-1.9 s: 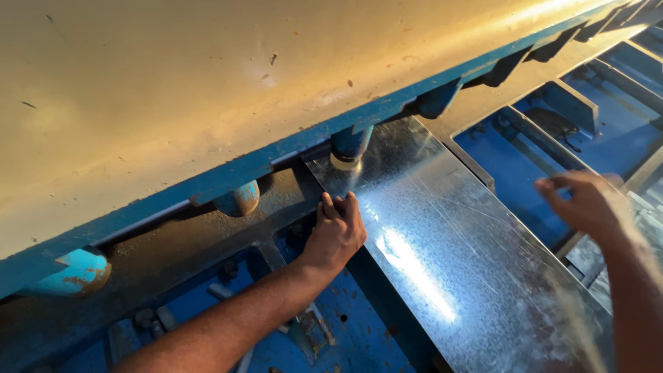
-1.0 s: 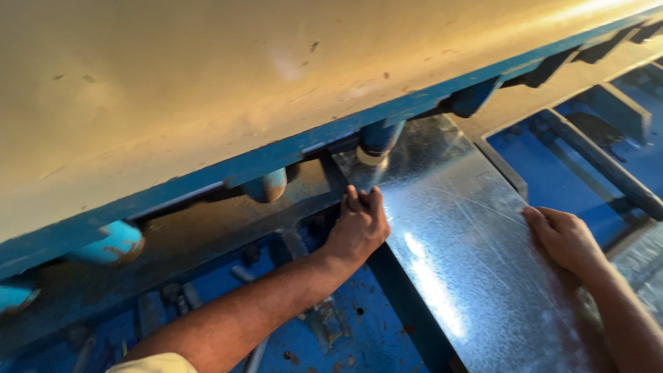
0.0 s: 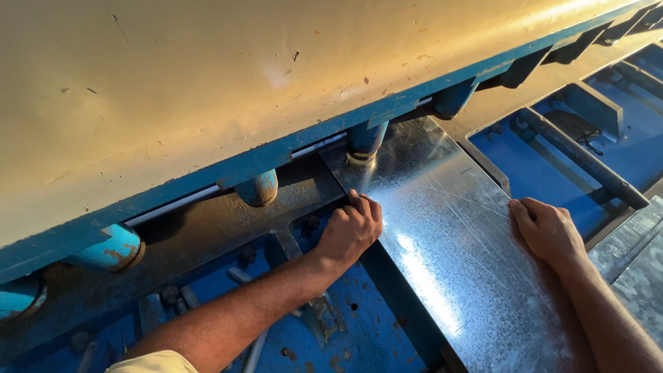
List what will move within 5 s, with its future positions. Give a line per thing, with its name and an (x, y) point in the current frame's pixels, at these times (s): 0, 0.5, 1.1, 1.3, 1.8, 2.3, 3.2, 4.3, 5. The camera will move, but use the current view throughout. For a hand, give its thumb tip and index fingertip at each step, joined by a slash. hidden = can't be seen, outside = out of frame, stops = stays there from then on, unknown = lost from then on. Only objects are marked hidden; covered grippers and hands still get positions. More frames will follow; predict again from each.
left hand: (355, 199)/(359, 198) (357, 197)/(353, 205) (354, 203)/(356, 199) (356, 202)/(358, 197) (395, 257)/(393, 253) (373, 215)/(376, 209) (352, 198)/(359, 181) (349, 196)/(357, 180) (347, 196)/(347, 185)
right hand: (514, 202)/(512, 209) (513, 203)/(513, 212) (511, 203)/(513, 212) (523, 221)/(530, 224) (523, 236)/(530, 235) (522, 240)/(539, 213) (483, 186)/(488, 168) stops

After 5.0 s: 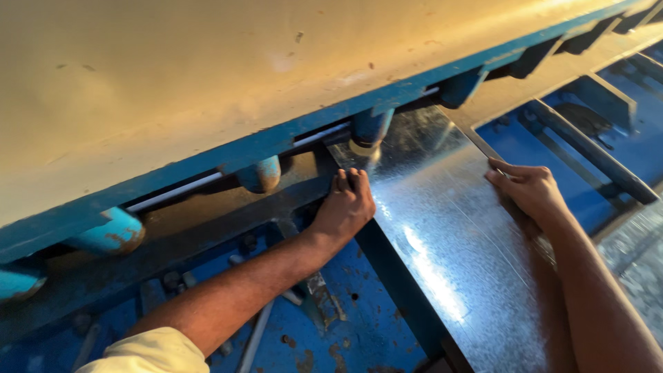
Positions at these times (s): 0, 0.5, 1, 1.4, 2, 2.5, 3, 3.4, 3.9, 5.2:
galvanized metal sheet: (462, 243) (460, 244) (459, 250) (461, 250) (478, 251) (474, 248) (464, 242) (461, 245) (459, 243) (457, 236)
left hand: (351, 184)/(352, 173) (358, 196)/(361, 185) (354, 196)/(357, 188) (354, 194)/(358, 186) (398, 246)/(399, 239) (368, 201)/(364, 210) (362, 196)/(366, 180) (353, 187)/(361, 167) stops
right hand: (488, 176)/(491, 161) (484, 177)/(498, 151) (485, 175)/(500, 156) (486, 173)/(501, 153) (560, 249)/(579, 202) (518, 209)/(530, 173) (503, 203)/(519, 173) (490, 182)/(497, 161) stops

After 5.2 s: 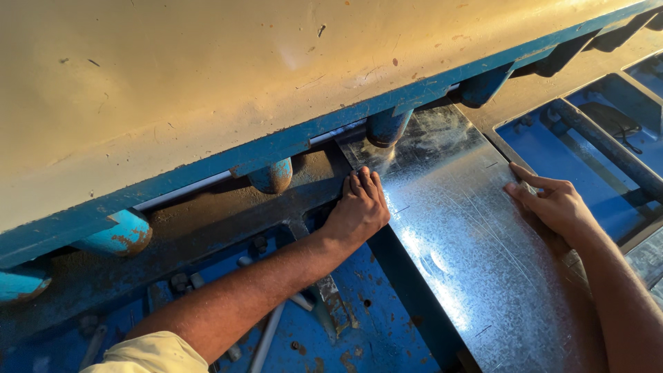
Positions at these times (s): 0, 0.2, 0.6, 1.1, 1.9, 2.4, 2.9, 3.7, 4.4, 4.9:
galvanized metal sheet: (471, 243) (472, 247) (477, 249) (476, 248) (473, 250) (477, 246) (485, 253) (487, 256) (480, 252) (477, 251)
left hand: (363, 187)/(373, 170) (364, 188)/(372, 172) (366, 189)/(372, 176) (368, 190)/(372, 185) (367, 190)/(370, 187) (368, 191)/(365, 188) (425, 284)/(433, 266) (376, 199)/(383, 185) (372, 197)/(373, 187) (369, 197)/(378, 183)
right hand: (511, 189)/(515, 170) (508, 190)/(514, 170) (509, 189)/(513, 169) (508, 192)/(532, 154) (505, 190)/(528, 153) (500, 191)/(528, 151) (582, 257)/(598, 208) (527, 198)/(545, 167) (525, 196)/(522, 180) (523, 194)/(520, 178)

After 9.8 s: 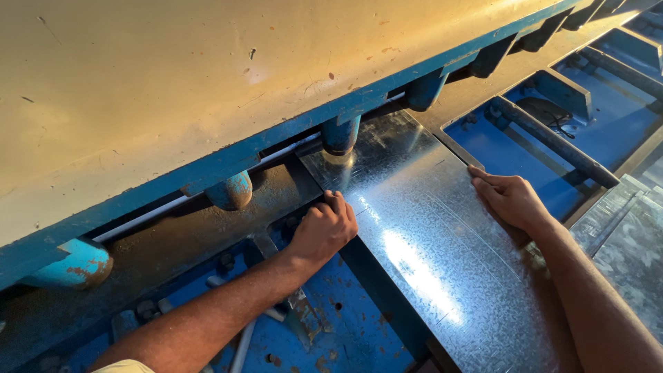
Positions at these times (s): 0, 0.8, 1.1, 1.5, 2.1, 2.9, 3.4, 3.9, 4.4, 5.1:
galvanized metal sheet: (445, 247) (446, 248) (447, 250) (456, 258) (455, 245) (447, 248) (445, 243) (447, 245) (445, 242) (449, 249)
left hand: (333, 202)/(334, 195) (331, 202)/(333, 199) (333, 203)/(334, 197) (332, 203)/(333, 206) (384, 258)/(387, 249) (335, 200)/(331, 196) (337, 201)/(342, 181) (331, 195)/(338, 176) stops
right hand: (475, 185)/(471, 170) (479, 185)/(475, 164) (479, 184)/(475, 166) (487, 182)/(487, 163) (562, 256)/(569, 218) (483, 190)/(485, 165) (468, 170)/(467, 153) (476, 184)/(475, 166) (475, 184)/(472, 166) (471, 184)/(467, 169)

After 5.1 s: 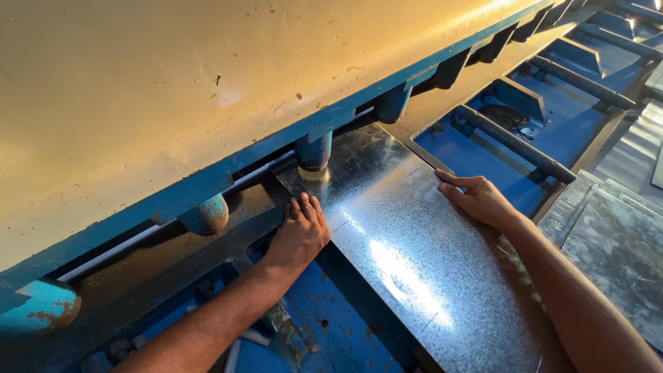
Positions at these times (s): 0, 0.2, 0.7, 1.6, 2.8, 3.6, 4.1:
left hand: (304, 211)/(312, 195) (303, 211)/(311, 195) (304, 211)/(311, 195) (305, 215)/(306, 196) (309, 216)/(309, 212) (311, 216)/(308, 220) (308, 215)/(307, 208)

